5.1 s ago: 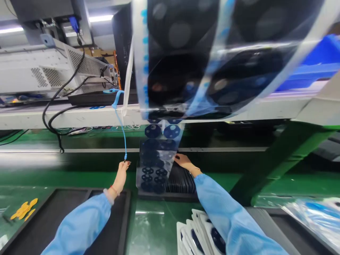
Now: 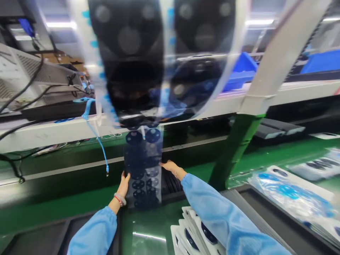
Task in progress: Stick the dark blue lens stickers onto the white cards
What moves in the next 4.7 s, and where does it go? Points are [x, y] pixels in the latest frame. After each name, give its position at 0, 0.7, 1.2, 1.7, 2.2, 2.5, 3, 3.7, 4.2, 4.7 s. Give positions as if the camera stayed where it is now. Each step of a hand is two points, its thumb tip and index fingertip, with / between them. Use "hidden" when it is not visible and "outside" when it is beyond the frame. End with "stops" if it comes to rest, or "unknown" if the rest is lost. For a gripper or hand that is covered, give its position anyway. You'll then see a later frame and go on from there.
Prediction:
stack of white cards with grey backs: [195, 234] [195, 234] [195, 234] [195, 234] outside outside outside outside outside outside

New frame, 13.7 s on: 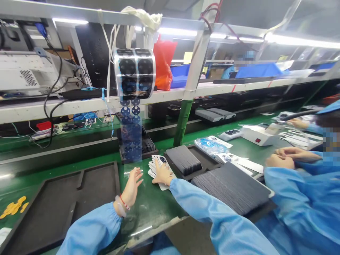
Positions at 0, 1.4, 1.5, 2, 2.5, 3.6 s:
stack of white cards with grey backs: [161, 172] [168, 171] [168, 170] [165, 175] [161, 179] [164, 181]
right hand: [153, 183]/[157, 159] [158, 172]/[164, 159] [159, 169]/[164, 158] [157, 174]/[158, 166] [167, 191]/[164, 169] [166, 189]/[171, 178]

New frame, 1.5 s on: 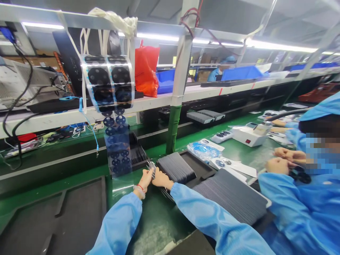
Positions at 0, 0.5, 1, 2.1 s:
stack of white cards with grey backs: [160, 183] [157, 190] [153, 196] [156, 197]
left hand: [152, 167]/[151, 171] [147, 172]/[142, 167] [147, 200]/[147, 179] [148, 203]/[149, 177]
right hand: [152, 182]/[156, 169] [149, 189]/[150, 179] [160, 208]/[156, 183] [158, 207]/[164, 193]

